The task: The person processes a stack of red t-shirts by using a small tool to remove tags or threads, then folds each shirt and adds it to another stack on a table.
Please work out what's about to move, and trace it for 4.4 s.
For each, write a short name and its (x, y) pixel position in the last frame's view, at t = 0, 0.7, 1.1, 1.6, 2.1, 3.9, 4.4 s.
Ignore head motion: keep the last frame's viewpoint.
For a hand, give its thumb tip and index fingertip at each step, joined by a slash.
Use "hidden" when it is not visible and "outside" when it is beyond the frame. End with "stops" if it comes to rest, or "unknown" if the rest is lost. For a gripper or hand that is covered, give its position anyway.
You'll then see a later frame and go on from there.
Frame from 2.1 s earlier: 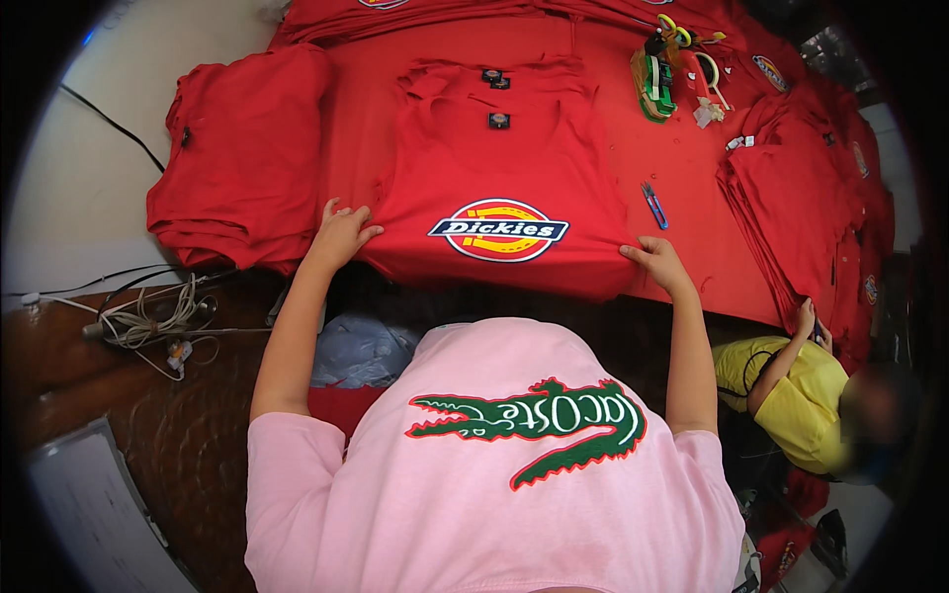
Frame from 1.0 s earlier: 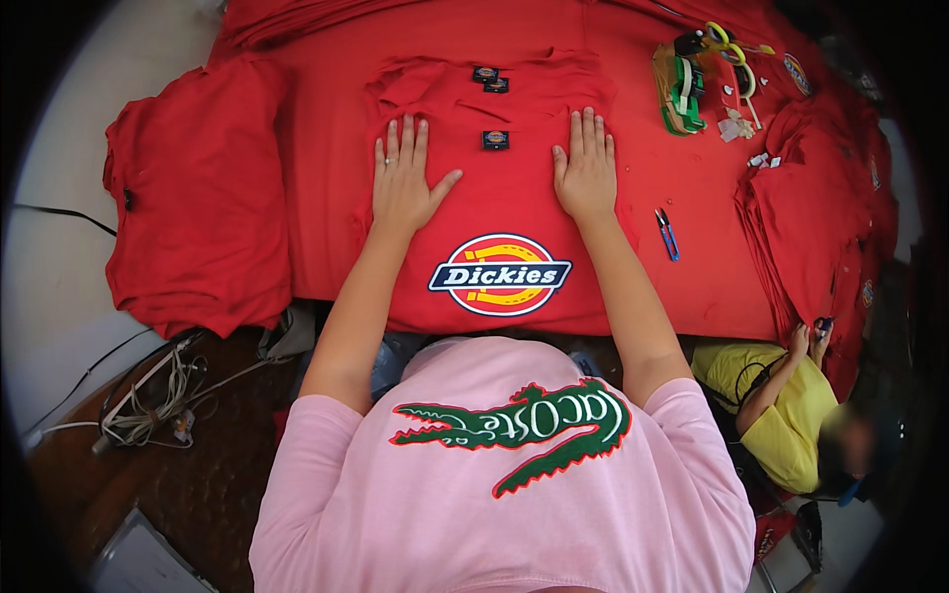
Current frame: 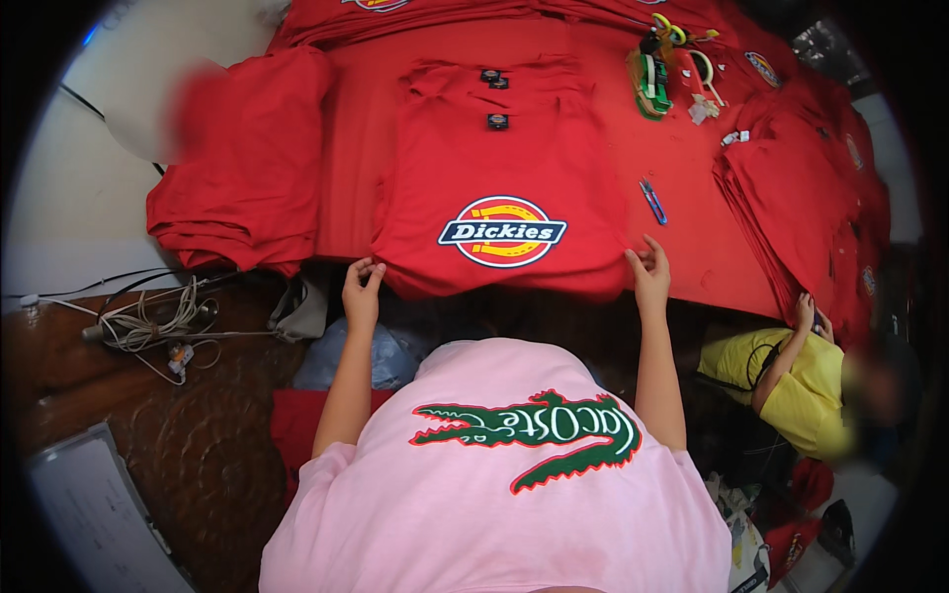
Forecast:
red sleeveless Dickies shirt: (501, 211) (501, 213) (515, 267) outside (490, 179) (486, 172) (422, 68)
left hand: (384, 265)/(371, 258) (373, 237)/(372, 240) (279, 235)/(271, 210) (228, 18)/(241, 1) (358, 238)/(364, 228) (376, 244)/(369, 249) (248, 45)/(271, 42)
right hand: (625, 253)/(639, 240) (626, 256)/(632, 242) (739, 267)/(741, 243) (789, 50)/(781, 31) (621, 237)/(621, 232) (617, 217)/(618, 220) outside

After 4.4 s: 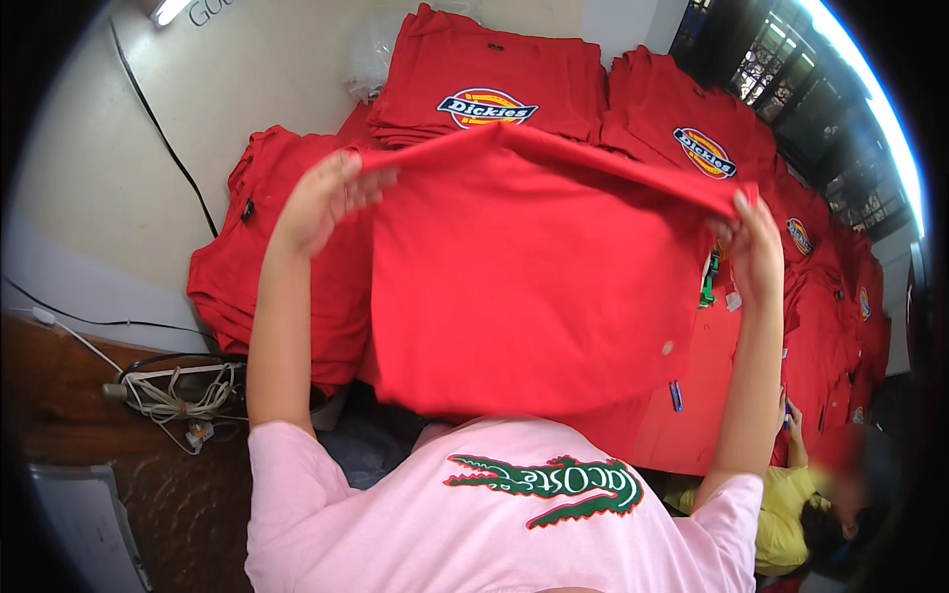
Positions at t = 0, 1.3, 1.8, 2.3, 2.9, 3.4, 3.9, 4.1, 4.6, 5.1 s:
red sleeveless Dickies shirt: (534, 274) (569, 354) (600, 344) (551, 337) (528, 351) (534, 340) (564, 345) (558, 348) (567, 351) (568, 347)
left hand: (352, 154)/(375, 157) (518, 264)/(521, 249) (477, 203)/(490, 221) (475, 222)/(476, 225) (456, 343)/(444, 339) (449, 337)/(440, 338) (487, 390)/(495, 380) (501, 409)/(514, 392) (531, 314)/(524, 278) (513, 301)/(521, 298)
right hand: (745, 199)/(731, 183) (696, 310)/(690, 305) (776, 322)/(770, 312) (686, 271)/(689, 265) (530, 293)/(525, 268) (548, 235)/(539, 219) (656, 315)/(655, 293) (615, 392)/(618, 364) (622, 390)/(632, 366) (632, 390)/(641, 391)

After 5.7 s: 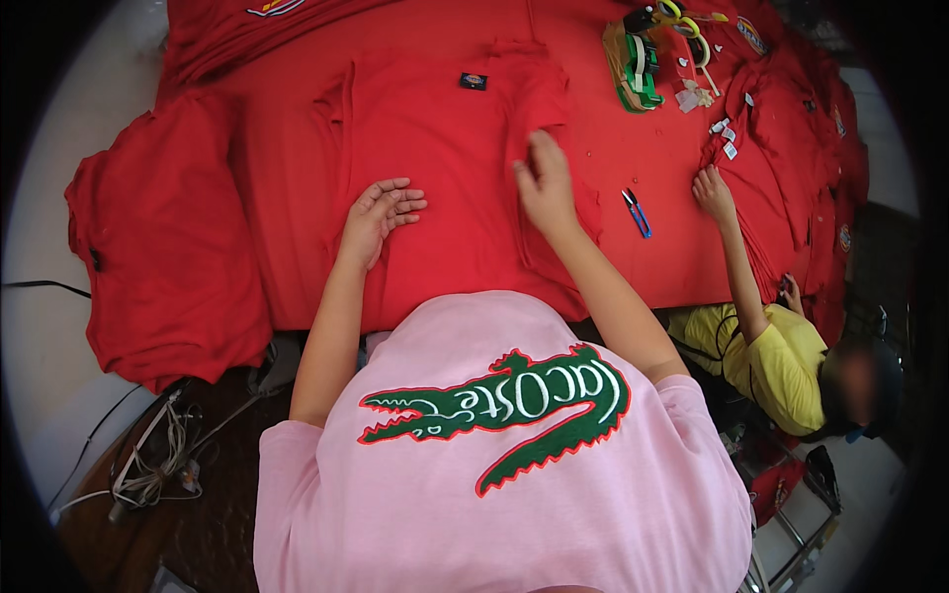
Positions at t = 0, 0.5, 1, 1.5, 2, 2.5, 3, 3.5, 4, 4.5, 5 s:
red sleeveless Dickies shirt: (460, 200) (461, 203) (448, 203) (493, 363) (475, 162) (454, 178) (456, 154) (453, 173) (458, 139) (452, 135) (442, 144)
left hand: (397, 190)/(408, 181) (392, 208)/(395, 194) (346, 242)/(330, 233) (287, 423)/(262, 406) (276, 98)/(251, 67) (357, 296)/(350, 280) (420, 252)/(429, 228) (300, 267)/(286, 262) (278, 188)/(274, 192) (368, 182)/(373, 171) (313, 206)/(311, 208)
right hand: (520, 162)/(526, 136) (504, 273)/(487, 265) (555, 253)/(565, 247) (709, 323)/(705, 308) (688, 118)/(679, 100) (554, 277)/(555, 265) (584, 241)/(587, 235) (609, 273)/(605, 258) (637, 181)/(640, 170) (554, 161)/(551, 137) (555, 228)/(545, 207)

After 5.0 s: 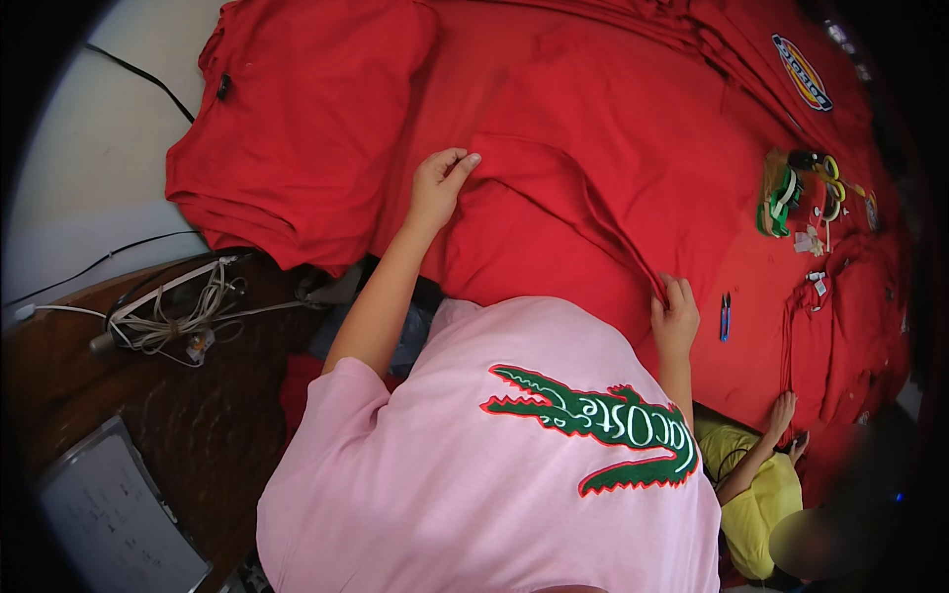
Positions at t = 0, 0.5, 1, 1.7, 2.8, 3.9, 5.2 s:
red sleeveless Dickies shirt: (601, 170) (658, 184) (650, 147) (648, 148) (652, 149) (645, 181) (638, 185)
blue thread snips: (725, 317) (731, 306) (669, 227) (661, 215) (662, 212) (729, 316) (725, 332)
left hand: (473, 160)/(467, 160) (612, 185)/(614, 187) (626, 186)/(632, 183) (634, 194)/(643, 196) (639, 201)/(646, 196) (503, 247)/(511, 241) (516, 218)/(514, 183)
right hand: (661, 295)/(663, 273) (728, 310)/(736, 304) (651, 221)/(656, 218) (645, 215)/(654, 236) (648, 213)/(652, 234) (726, 306)/(738, 307) (658, 271)/(658, 265)

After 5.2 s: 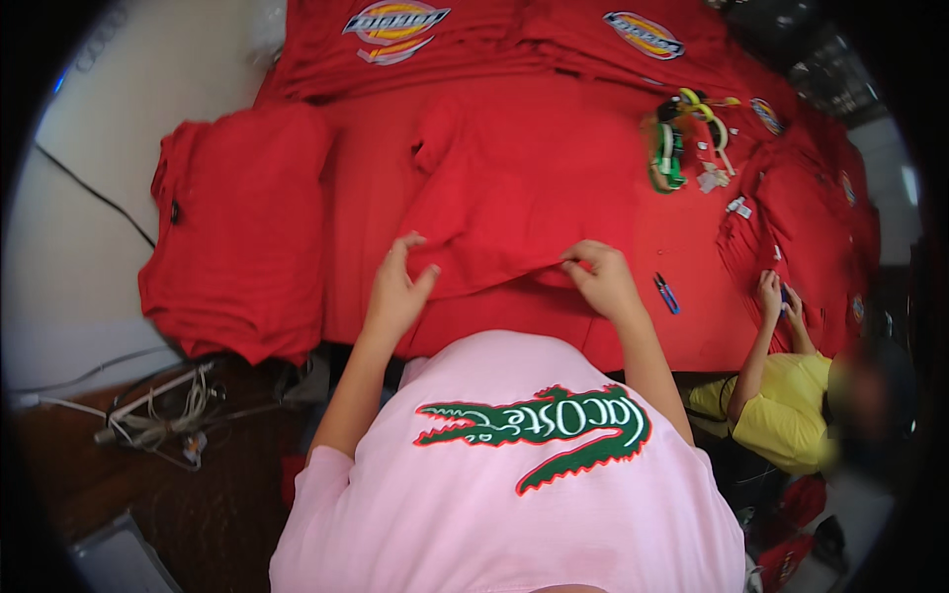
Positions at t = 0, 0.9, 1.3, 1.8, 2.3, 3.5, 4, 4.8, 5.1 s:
red sleeveless Dickies shirt: (519, 200) (586, 277) (584, 379) (555, 412) (585, 423) (726, 338) (589, 429) (538, 287) (526, 258)
left hand: (430, 267)/(421, 240) (559, 350)/(562, 284) (539, 345)/(550, 335) (514, 402)/(522, 348) (530, 368)/(536, 341) outside/(98, 534) unknown
right hand: (569, 265)/(568, 261) (552, 332)/(537, 331) (653, 419)/(731, 335) (645, 394)/(611, 377) (678, 439)/(666, 406) unknown

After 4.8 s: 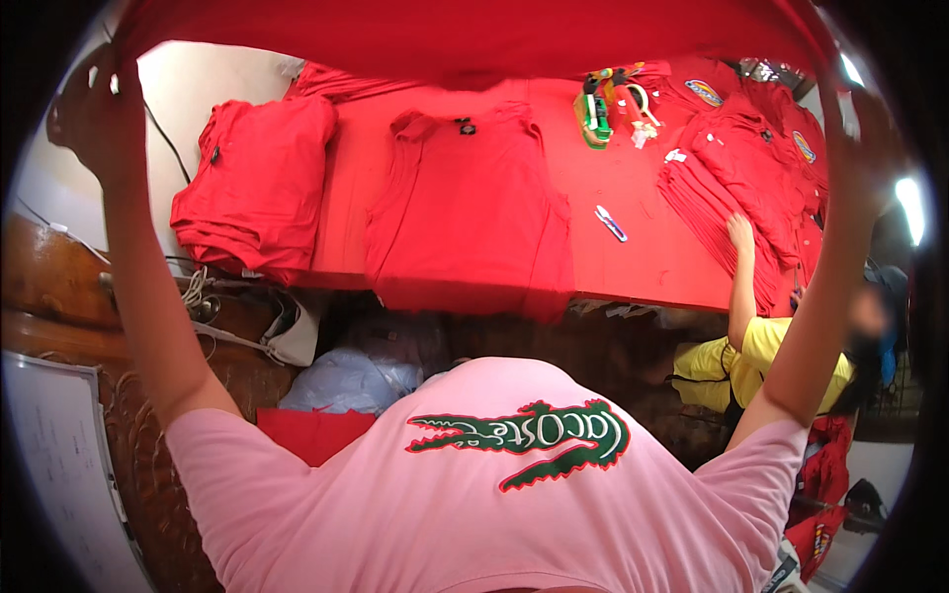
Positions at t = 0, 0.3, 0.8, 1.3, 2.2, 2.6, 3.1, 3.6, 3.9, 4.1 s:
red sleeveless Dickies shirt: (456, 150) (455, 150) (470, 184) (482, 183) stops

